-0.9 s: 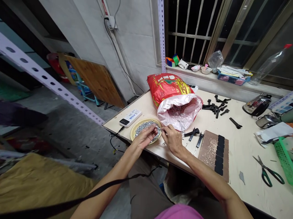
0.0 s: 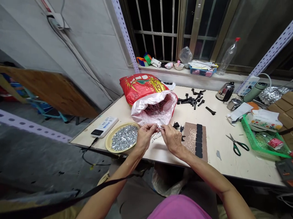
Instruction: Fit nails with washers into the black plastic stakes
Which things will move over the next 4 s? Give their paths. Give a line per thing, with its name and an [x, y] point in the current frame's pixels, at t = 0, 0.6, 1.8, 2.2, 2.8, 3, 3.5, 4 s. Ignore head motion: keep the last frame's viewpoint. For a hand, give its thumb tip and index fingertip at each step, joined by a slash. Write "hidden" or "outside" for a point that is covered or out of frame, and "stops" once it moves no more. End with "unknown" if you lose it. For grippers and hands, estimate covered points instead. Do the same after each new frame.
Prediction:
black plastic stake with nail: [183, 138] [187, 139] [221, 131] [219, 132] [217, 135] [217, 142] [218, 175] hidden
left hand: [158, 125]/[156, 126] [165, 126]/[162, 127] [184, 156]/[189, 143] [183, 157]/[190, 144] [182, 156]/[189, 144] [183, 156]/[189, 143] [179, 145]/[183, 135] [152, 136]/[155, 134]
right hand: [160, 128]/[161, 129] [165, 128]/[167, 131] [203, 128]/[202, 129] [199, 145]/[198, 145] [201, 133]/[199, 135] [200, 143]/[198, 145] [195, 180]/[195, 184] [178, 155]/[176, 157]

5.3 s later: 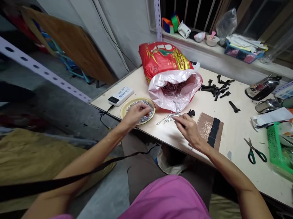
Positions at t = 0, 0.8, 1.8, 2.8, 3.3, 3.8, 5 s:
black plastic stake with nail: hidden hidden hidden hidden [221, 143] [239, 141] [238, 137]
left hand: [152, 108]/[148, 109] [189, 116]/[183, 115] [194, 124]/[189, 124] [195, 126]/[192, 126] [202, 128]/[195, 127] [204, 136]/[203, 131] [201, 143]/[207, 131]
right hand: [176, 121]/[169, 118] [188, 122]/[182, 116] [193, 125]/[191, 128] [193, 128]/[192, 127] [201, 130]/[197, 130] [221, 131]/[219, 130] [218, 133]/[215, 136]

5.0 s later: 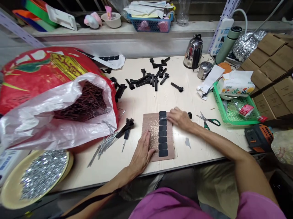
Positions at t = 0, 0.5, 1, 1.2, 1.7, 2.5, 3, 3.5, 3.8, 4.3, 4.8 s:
black plastic stake with nail: [189, 115] [187, 130] hidden hidden hidden hidden hidden hidden hidden hidden hidden
left hand: [152, 148]/[148, 133] [153, 148]/[151, 133] [112, 147]/[115, 147] [118, 142]/[118, 140] [30, 169]/[45, 164] [25, 162]/[21, 171] [30, 170]/[49, 164] [62, 168]/[75, 156] [75, 168]/[87, 156] [92, 163]/[100, 154] [105, 156]/[110, 158]
right hand: [167, 124]/[168, 127] [165, 140]/[167, 142] [158, 186]/[151, 187] [136, 195]/[130, 192] [114, 132]/[116, 134] [90, 148]/[83, 145] [69, 164]/[63, 158] [90, 157]/[96, 152] [99, 156]/[107, 152] [111, 153]/[117, 150] [117, 153]/[121, 155]

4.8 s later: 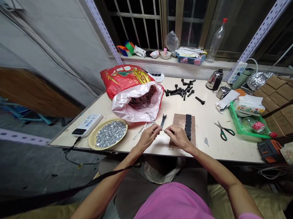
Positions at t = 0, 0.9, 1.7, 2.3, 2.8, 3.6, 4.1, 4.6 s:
left hand: [161, 128]/[160, 132] [168, 127]/[161, 134] [168, 127]/[162, 135] [168, 125]/[163, 133] [166, 125]/[162, 133] [168, 123]/[166, 132] [170, 125]/[167, 132] [172, 128]/[167, 134]
right hand: [164, 130]/[164, 133] [166, 132]/[167, 133] [169, 132]/[168, 134] [170, 131]/[169, 133] [168, 130]/[168, 132] [170, 130]/[170, 132] [172, 130]/[172, 133] [174, 131]/[174, 134]

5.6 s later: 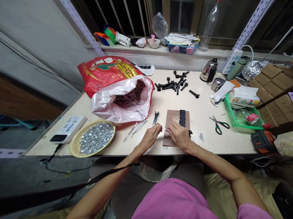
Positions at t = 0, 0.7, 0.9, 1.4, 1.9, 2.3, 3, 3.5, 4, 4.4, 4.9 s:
black plastic stake with nail: [190, 133] [191, 135] [192, 135] [194, 136] [195, 136] [196, 137] [205, 118] [205, 115] [204, 116] [204, 126] [184, 170]
left hand: [162, 126]/[160, 133] [163, 125]/[163, 133] [165, 126]/[165, 133] [169, 131]/[164, 139] [169, 131]/[163, 139] [167, 125]/[170, 137] [174, 133]/[173, 122] [172, 133]/[172, 122] unknown
right hand: [166, 129]/[166, 131] [169, 128]/[168, 131] [170, 130]/[170, 131] [169, 134]/[171, 134] [172, 135]/[171, 135] [173, 132]/[173, 133] [188, 113]/[187, 114] [187, 117]/[186, 122] [187, 116]/[186, 120] [186, 129]/[186, 133] [174, 157]/[177, 163]

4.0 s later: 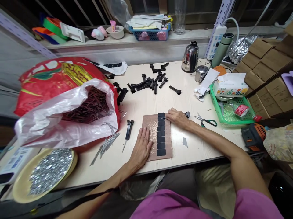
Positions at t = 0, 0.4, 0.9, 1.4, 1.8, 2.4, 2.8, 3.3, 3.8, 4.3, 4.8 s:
black plastic stake with nail: [187, 114] [186, 129] [166, 185] hidden hidden hidden hidden hidden hidden hidden hidden
black plastic stake with nail: [129, 130] [129, 130] [129, 130] [129, 130] [131, 127] [127, 140] [122, 157] hidden hidden hidden [166, 144]
right hand: [166, 118]/[167, 122] [164, 136]/[166, 140] [154, 171]/[158, 177] [124, 163]/[114, 165] [127, 133]/[128, 136] [65, 161]/[64, 160] [76, 164]/[81, 159] [93, 159]/[97, 156] [102, 158]/[109, 155] [108, 156]/[114, 152] [136, 140]/[135, 141]

